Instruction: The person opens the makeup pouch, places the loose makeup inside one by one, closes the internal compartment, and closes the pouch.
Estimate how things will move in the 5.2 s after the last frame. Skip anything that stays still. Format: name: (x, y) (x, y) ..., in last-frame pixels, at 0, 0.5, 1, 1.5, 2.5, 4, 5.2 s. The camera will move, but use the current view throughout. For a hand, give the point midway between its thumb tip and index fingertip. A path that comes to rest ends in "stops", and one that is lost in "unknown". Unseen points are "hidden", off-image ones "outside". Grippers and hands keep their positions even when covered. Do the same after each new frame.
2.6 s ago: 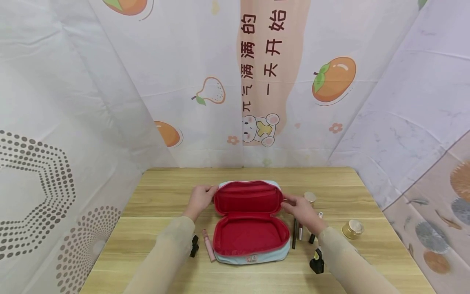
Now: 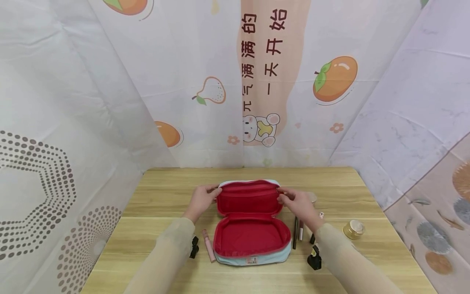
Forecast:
right hand: (279, 194) (271, 198) (269, 197) (268, 196) (264, 195) (264, 199) (262, 199)

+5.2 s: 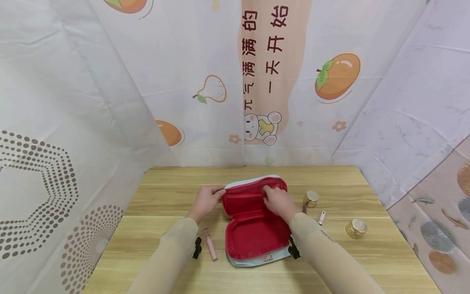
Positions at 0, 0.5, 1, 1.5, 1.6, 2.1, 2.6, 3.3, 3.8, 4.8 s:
left hand: (224, 191) (224, 191) (223, 190) (222, 182) (225, 181) (247, 197) (244, 200) (234, 202) stops
right hand: (263, 198) (267, 198) (264, 196) (262, 197) (262, 197) (262, 198) (262, 199) (263, 198) (264, 195) (311, 211)

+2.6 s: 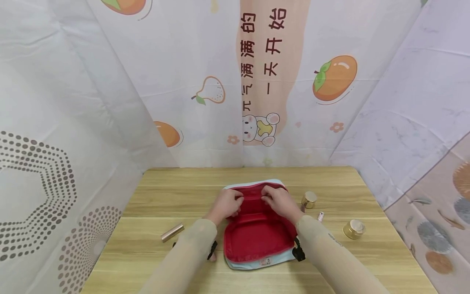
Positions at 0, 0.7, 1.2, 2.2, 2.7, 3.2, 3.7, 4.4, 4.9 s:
left hand: (242, 201) (233, 203) stops
right hand: (260, 200) (261, 198) (263, 196) (309, 212) (321, 222) (321, 226) (317, 228) (316, 229) (319, 226)

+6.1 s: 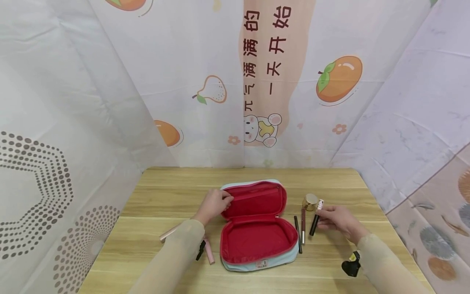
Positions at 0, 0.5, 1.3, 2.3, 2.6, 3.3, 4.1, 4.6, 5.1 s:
black makeup tube with white patterned end: (316, 218) (302, 209) (278, 198) (270, 185) (269, 185) (270, 185) (268, 188) (264, 195) (260, 198)
right hand: (316, 216) (301, 207) (276, 196) (271, 184) (272, 184) (270, 184) (267, 184) (256, 191) (254, 195)

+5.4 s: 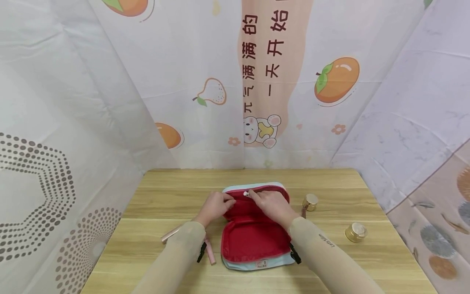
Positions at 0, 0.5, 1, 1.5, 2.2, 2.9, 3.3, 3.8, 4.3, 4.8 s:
black makeup tube with white patterned end: (258, 199) (251, 211) stops
right hand: (252, 198) (258, 196) (290, 196) (306, 213) (305, 224) (303, 226) (304, 229) (305, 228) (307, 224) (308, 222)

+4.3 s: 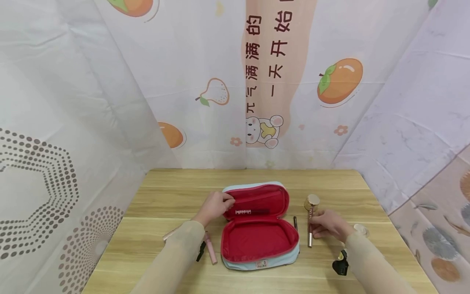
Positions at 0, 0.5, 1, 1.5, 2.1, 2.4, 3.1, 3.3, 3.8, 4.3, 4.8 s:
brown makeup pen with silver cap: (311, 228) (311, 224) (307, 218) (296, 210) (274, 196) (271, 190) (273, 188) (274, 187) (273, 187) (264, 197) (258, 210)
right hand: (308, 225) (310, 223) (307, 217) (296, 209) (276, 194) (273, 189) (276, 187) (277, 186) (273, 186) (259, 194) (259, 202)

